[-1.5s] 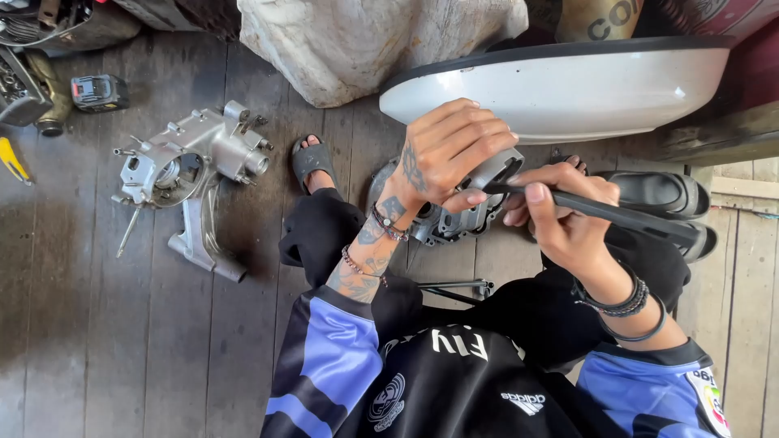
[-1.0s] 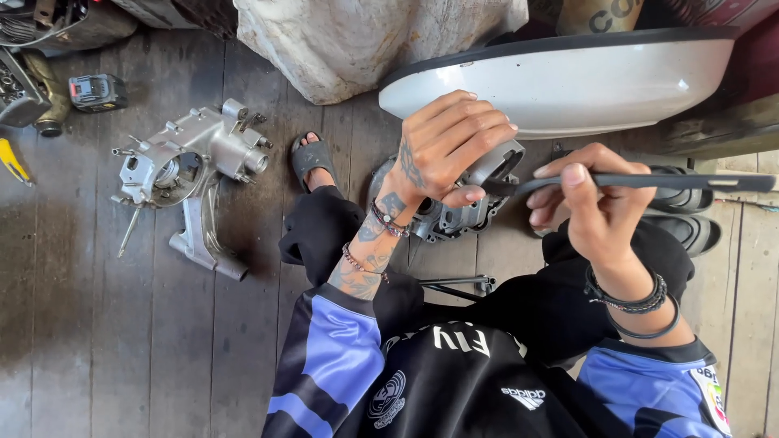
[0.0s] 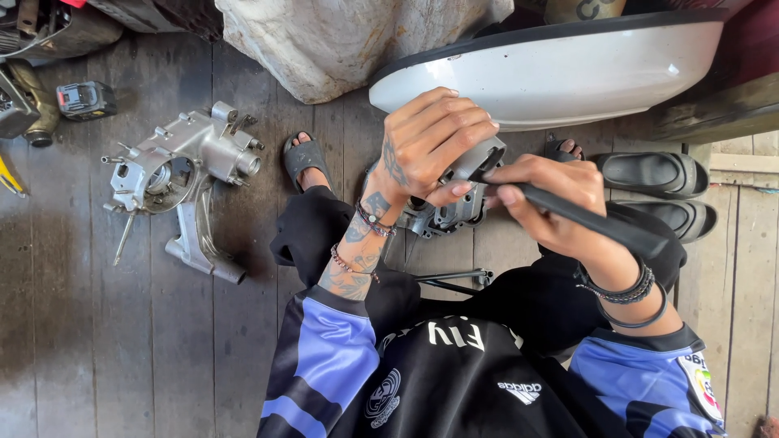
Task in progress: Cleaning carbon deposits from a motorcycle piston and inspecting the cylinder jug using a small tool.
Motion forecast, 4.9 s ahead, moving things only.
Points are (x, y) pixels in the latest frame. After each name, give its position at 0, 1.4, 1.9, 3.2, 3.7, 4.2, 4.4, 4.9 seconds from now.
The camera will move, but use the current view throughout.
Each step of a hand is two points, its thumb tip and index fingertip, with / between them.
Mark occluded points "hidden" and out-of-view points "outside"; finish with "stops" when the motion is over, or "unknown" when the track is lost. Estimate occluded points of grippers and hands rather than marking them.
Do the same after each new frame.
silver metal piston: (475, 158) (459, 162) (478, 163) (466, 159) (482, 164) (469, 158) (447, 158) (452, 160)
black-handled wire brush: (570, 212) (639, 197) (559, 227) (549, 218) (494, 205) (539, 222) (609, 243) (545, 242)
left hand: (465, 198)/(495, 134) (441, 175)/(482, 130) (478, 195)/(505, 144) (463, 186)/(497, 135) (483, 187)/(508, 140) (468, 184)/(496, 132) (427, 167)/(471, 123) (438, 170)/(476, 127)
right hand: (503, 184)/(487, 182) (623, 183)/(589, 184) (496, 192)/(485, 191) (513, 224)/(480, 176) (475, 207)/(490, 206) (513, 214)/(484, 198) (549, 221)/(509, 198) (519, 204)/(488, 190)

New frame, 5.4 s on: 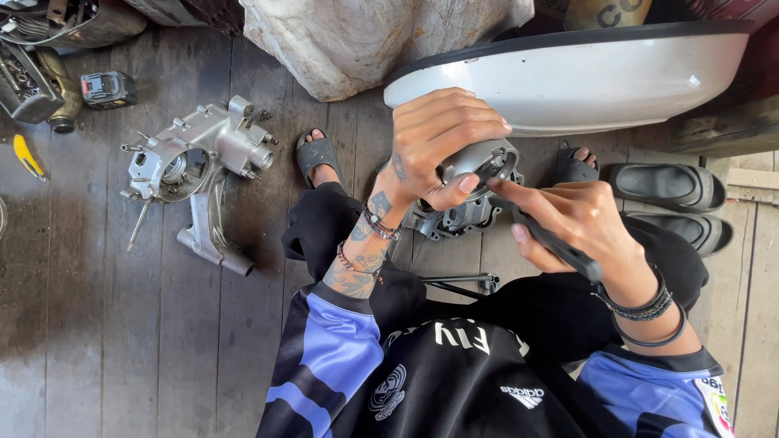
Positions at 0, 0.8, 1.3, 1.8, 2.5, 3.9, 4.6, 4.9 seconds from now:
silver metal piston: (477, 162) (492, 173) (495, 173) (486, 153) (504, 154) (502, 182) (436, 93) (438, 95)
black-handled wire brush: (545, 236) (521, 216) (520, 212) (525, 223) (523, 213) (537, 217) (561, 165) (568, 146)
left hand: (472, 189)/(509, 136) (499, 197)/(523, 154) (501, 195)/(528, 153) (484, 174)/(513, 129) (512, 163)/(527, 133) (519, 155)/(494, 186) (397, 63)/(462, 74) (413, 71)/(462, 75)
right hand: (523, 227)/(496, 191) (494, 210)/(515, 210) (495, 212)/(513, 208) (501, 212)/(500, 203) (506, 201)/(509, 195) (513, 215)/(511, 220) (581, 170)/(551, 153) (560, 161)/(559, 162)

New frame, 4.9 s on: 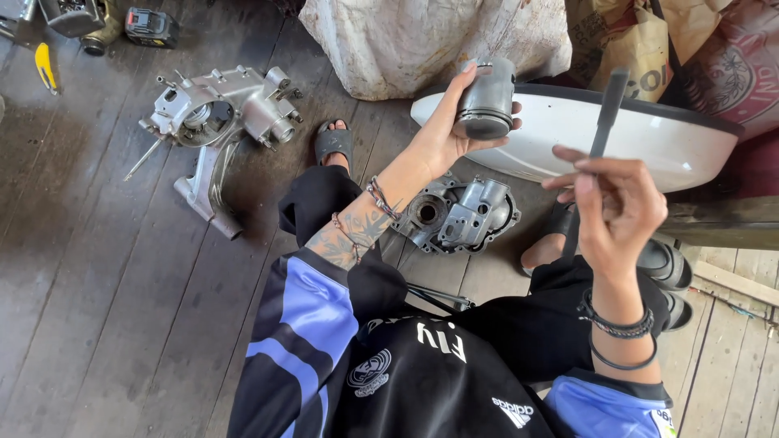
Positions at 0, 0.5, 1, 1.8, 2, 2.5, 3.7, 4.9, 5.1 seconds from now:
silver metal piston: (486, 97) (471, 193) (438, 293) (347, 383) (313, 387) (358, 383) (410, 381) (410, 422) (409, 431)
black-handled wire brush: (595, 158) (502, 184) (461, 267) (377, 367) (423, 365) (428, 375) (454, 377) (473, 409) (469, 416)
left hand: (474, 67)/(508, 88) (450, 183)/(461, 170) (408, 309)/(414, 313) (345, 374)/(362, 330) (295, 397)/(351, 343) (320, 362)/(386, 337) (383, 389)/(402, 335) outside/(401, 368) outside/(406, 374)
right hand: (585, 170)/(583, 172) (457, 238)/(493, 176) (468, 314)/(462, 255) (369, 410)/(395, 338) (393, 370)/(418, 329) (437, 398)/(418, 374) (418, 429)/(437, 356) outside/(450, 379) outside/(441, 383)

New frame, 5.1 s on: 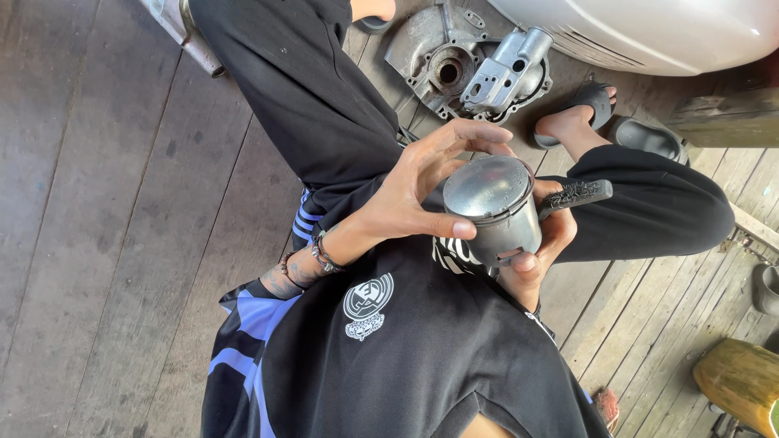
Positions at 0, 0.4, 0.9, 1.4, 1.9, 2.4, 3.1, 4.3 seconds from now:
silver metal piston: (493, 208) (490, 214) (493, 225) (492, 226) (498, 251) (508, 238) stops
black-handled wire brush: (557, 200) (555, 204) (552, 205) (549, 205) (561, 219) (569, 210) stops
left hand: (473, 244)/(507, 134) (476, 250)/(502, 127) (466, 260)/(508, 134) (463, 251)/(492, 133) (454, 286)/(490, 198) (487, 259)/(509, 225) (483, 276)/(502, 200) (496, 269)/(504, 209)
right hand: (509, 260)/(515, 179) (518, 257)/(514, 200) (530, 263)/(543, 237) (539, 257)/(528, 208) (552, 269)/(533, 231) (566, 255)/(542, 214) (562, 254)/(546, 217) (561, 250)/(544, 219)

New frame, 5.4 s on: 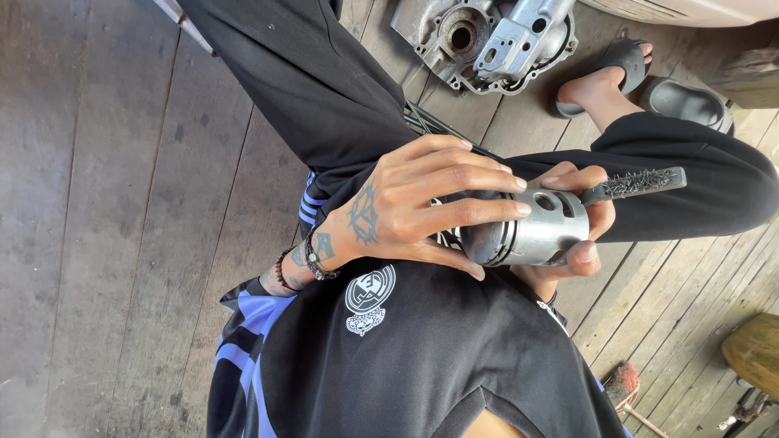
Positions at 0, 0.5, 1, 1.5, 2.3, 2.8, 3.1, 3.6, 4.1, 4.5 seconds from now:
silver metal piston: (525, 227) (525, 229) (524, 229) (523, 231) (527, 228) (528, 226) (526, 224) (535, 201) (686, 64) outside
black-handled wire brush: (599, 192) (598, 192) (599, 192) (598, 196) (604, 193) (603, 187) (598, 182) (617, 152) outside outside
left hand: (488, 282)/(524, 207) (500, 270)/(520, 211) (505, 270)/(520, 211) (506, 275)/(514, 208) (504, 273)/(518, 204) (502, 264)/(519, 208) (509, 256)/(518, 186) (510, 242)/(522, 156) (689, 57)/outside outside
right hand: (593, 245)/(566, 212) (589, 244)/(562, 221) (588, 247)/(571, 215) (589, 255)/(571, 211) (594, 247)/(573, 212) (594, 239)/(568, 211) (589, 234)/(568, 213) (597, 204)/(568, 164) outside outside

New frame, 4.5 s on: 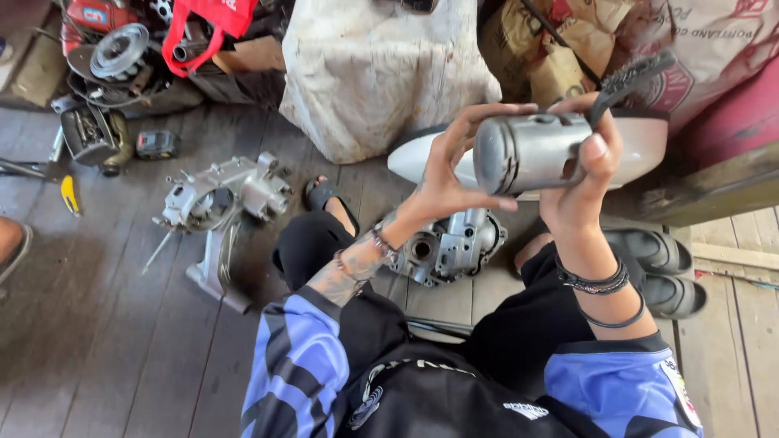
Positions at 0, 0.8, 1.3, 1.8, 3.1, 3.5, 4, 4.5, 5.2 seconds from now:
silver metal piston: (532, 153) (428, 106) (433, 101) (433, 113) (443, 123) (439, 130) (428, 112) (436, 112) (441, 126)
black-handled wire brush: (602, 103) (484, 152) (486, 148) (481, 154) (505, 145) (494, 164) (470, 175) (502, 164) (503, 164)
left hand: (527, 215)/(519, 101) (401, 95)/(411, 68) (428, 86)/(440, 78) (414, 85)/(442, 95) (427, 83)/(459, 96) (428, 83)/(459, 99) (418, 68)/(450, 83) (431, 67)/(457, 86) (424, 96)/(468, 100)
right hand: (603, 140)/(558, 113) (471, 149)/(472, 131) (470, 143)/(477, 147) (464, 153)/(472, 159) (487, 141)/(494, 145) (479, 160)/(488, 162) (454, 170)/(459, 174) (489, 162)/(492, 158) (490, 157)/(493, 154)

